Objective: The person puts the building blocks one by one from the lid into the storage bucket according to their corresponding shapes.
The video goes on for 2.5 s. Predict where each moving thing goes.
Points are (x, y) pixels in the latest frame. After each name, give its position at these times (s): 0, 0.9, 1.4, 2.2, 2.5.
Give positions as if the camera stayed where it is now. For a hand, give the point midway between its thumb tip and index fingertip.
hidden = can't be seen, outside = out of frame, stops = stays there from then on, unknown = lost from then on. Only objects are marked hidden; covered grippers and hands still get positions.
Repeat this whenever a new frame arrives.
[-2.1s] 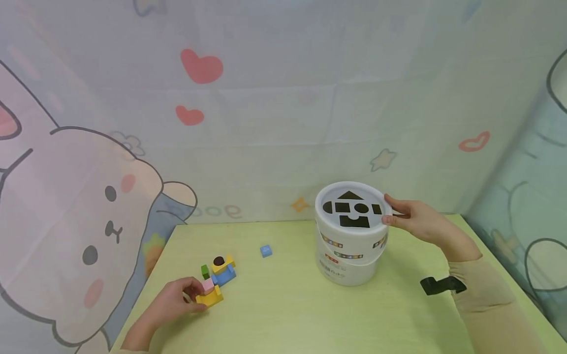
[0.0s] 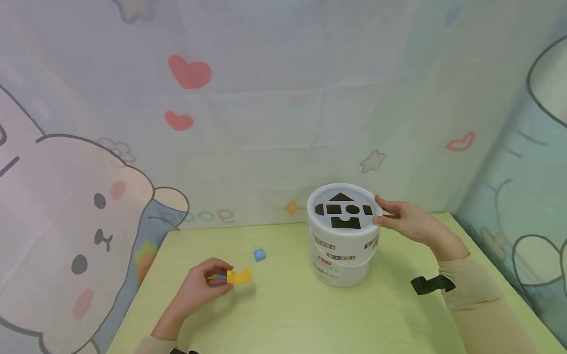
yellow arch block: (239, 277) (284, 231) (315, 221) (342, 219) (346, 221)
left hand: (234, 271) (275, 229) (303, 219) (328, 215) (332, 214)

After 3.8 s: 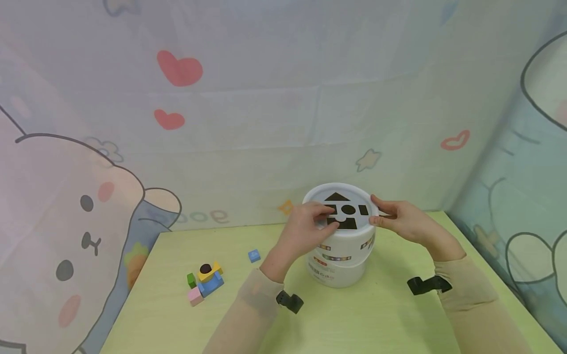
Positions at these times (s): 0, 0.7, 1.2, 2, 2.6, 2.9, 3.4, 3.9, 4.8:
left hand: (331, 216) (331, 217) (297, 214) (206, 256) (194, 272) (195, 272) (195, 273) (195, 272) (189, 266)

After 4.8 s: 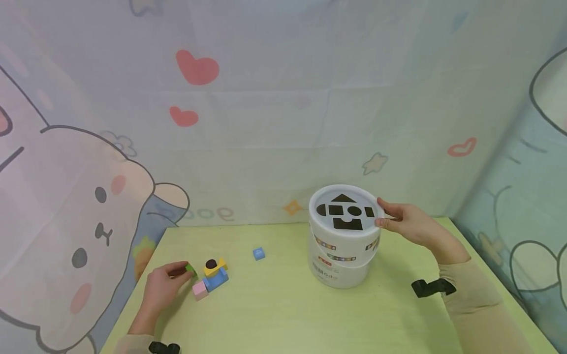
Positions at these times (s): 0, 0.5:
green rectangular block: (190, 269) (195, 254)
left hand: (195, 262) (198, 247)

